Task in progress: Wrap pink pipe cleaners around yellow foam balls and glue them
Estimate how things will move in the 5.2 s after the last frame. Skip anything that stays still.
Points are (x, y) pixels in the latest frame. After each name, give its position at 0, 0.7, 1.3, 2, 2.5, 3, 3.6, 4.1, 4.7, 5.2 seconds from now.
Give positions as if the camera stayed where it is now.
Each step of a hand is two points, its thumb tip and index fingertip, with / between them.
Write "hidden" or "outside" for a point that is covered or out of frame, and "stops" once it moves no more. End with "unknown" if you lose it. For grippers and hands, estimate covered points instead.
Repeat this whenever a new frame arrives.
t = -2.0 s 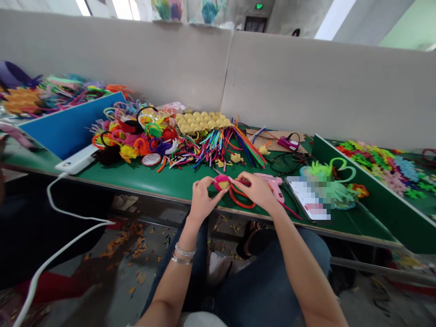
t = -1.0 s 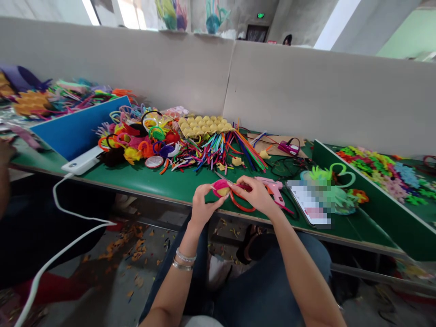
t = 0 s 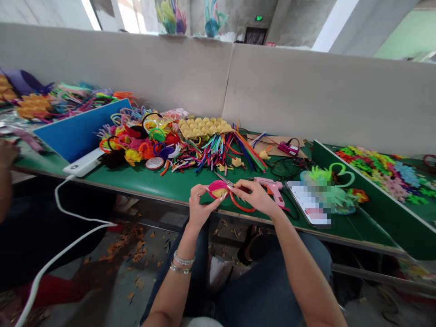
yellow foam ball wrapped with pink pipe cleaner: (218, 190) (217, 189) (216, 189) (215, 187) (215, 187) (215, 186) (214, 185) (218, 180) stops
left hand: (219, 198)/(209, 191) (220, 197)/(203, 189) (217, 195)/(201, 190) (215, 191)/(200, 187) (213, 189)/(201, 187) (214, 189)/(201, 186) (215, 190)/(201, 183) (219, 187)/(205, 176) (220, 192)/(205, 163) (220, 193)/(210, 166)

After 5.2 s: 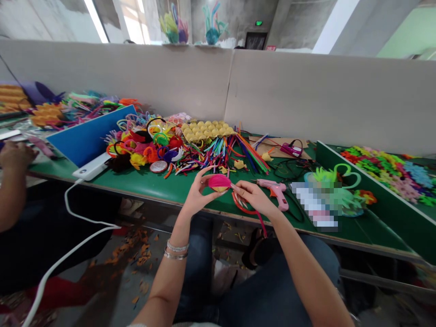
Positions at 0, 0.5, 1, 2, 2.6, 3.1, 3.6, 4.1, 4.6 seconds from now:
left hand: (222, 195)/(212, 168) (223, 196)/(215, 172) (216, 192)/(212, 170) (212, 196)/(211, 186) (228, 205)/(220, 184) (227, 198)/(225, 183) stops
right hand: (233, 187)/(237, 196) (232, 189)/(236, 197) (232, 189)/(235, 197) (231, 195)/(234, 202) stops

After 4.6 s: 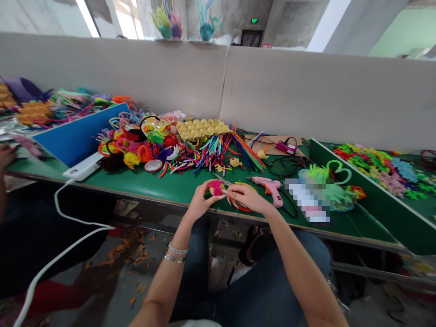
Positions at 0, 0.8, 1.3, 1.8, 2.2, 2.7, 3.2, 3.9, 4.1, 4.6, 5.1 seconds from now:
yellow foam ball wrapped with pink pipe cleaner: (216, 188) (218, 194) (219, 195) (221, 193) (221, 188) (216, 179) (216, 181) (217, 182) (218, 183) (215, 179) (213, 179)
pink hot glue gun: (271, 186) (271, 186) (271, 186) (271, 186) (271, 186) (269, 186) (267, 183) (248, 173) (245, 174) (242, 176) (239, 180)
left hand: (222, 196)/(218, 182) (223, 203)/(218, 184) (223, 207)/(222, 186) (224, 201)/(223, 185) (221, 195)/(220, 181) (221, 182)/(219, 175) (221, 185)/(216, 176) (223, 187)/(217, 177) (223, 188)/(218, 177) (218, 186)/(212, 172) (215, 186)/(208, 172)
right hand: (225, 192)/(230, 202) (224, 194)/(229, 203) (222, 197)/(226, 207) (224, 193)/(230, 203) (237, 190)/(233, 202) (266, 177)/(279, 183) (265, 188)/(277, 185) (242, 183)/(254, 174) (240, 184)/(251, 176) (240, 184)/(249, 178) (237, 188)/(246, 179)

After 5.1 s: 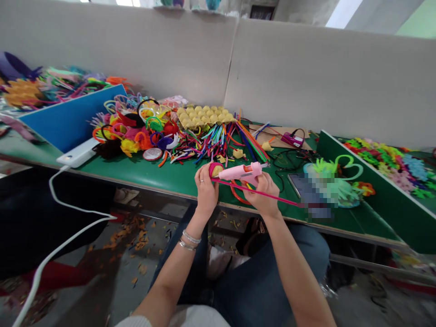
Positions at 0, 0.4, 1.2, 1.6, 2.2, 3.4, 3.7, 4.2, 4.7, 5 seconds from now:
pink hot glue gun: (245, 173) (244, 173) (245, 174) (247, 173) (249, 171) (252, 168) stops
right hand: (241, 181)/(252, 172) (243, 182)/(250, 174) (248, 182)/(251, 174) (250, 182)/(253, 174) (252, 181)/(254, 173) (254, 177)/(257, 173) stops

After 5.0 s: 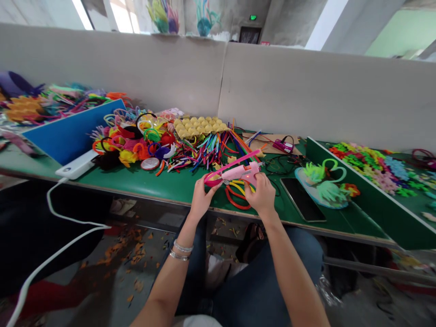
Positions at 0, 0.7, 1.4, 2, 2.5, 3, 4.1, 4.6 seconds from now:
pink hot glue gun: (245, 173) (247, 171) (248, 170) (250, 170) (251, 171) (260, 170) (257, 179) (257, 179)
right hand: (246, 181)/(250, 175) (249, 181)/(252, 174) (250, 180)/(254, 174) (250, 180)/(254, 174) (251, 179)/(257, 172) (256, 177)/(265, 174) (245, 200)/(237, 194) (225, 195)/(227, 190)

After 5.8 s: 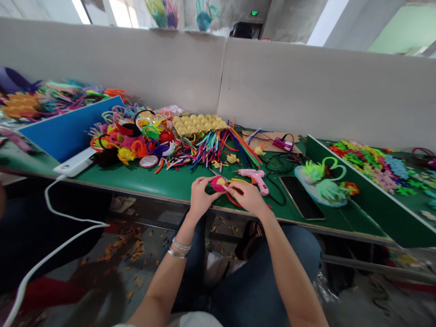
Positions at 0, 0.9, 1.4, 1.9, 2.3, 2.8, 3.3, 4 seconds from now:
right hand: (226, 188)/(228, 193) (228, 189)/(238, 198) (229, 189)/(236, 199) (230, 190)/(237, 200) (231, 191)/(235, 200) (230, 191)/(242, 199) (231, 189)/(240, 197) (230, 190)/(235, 198)

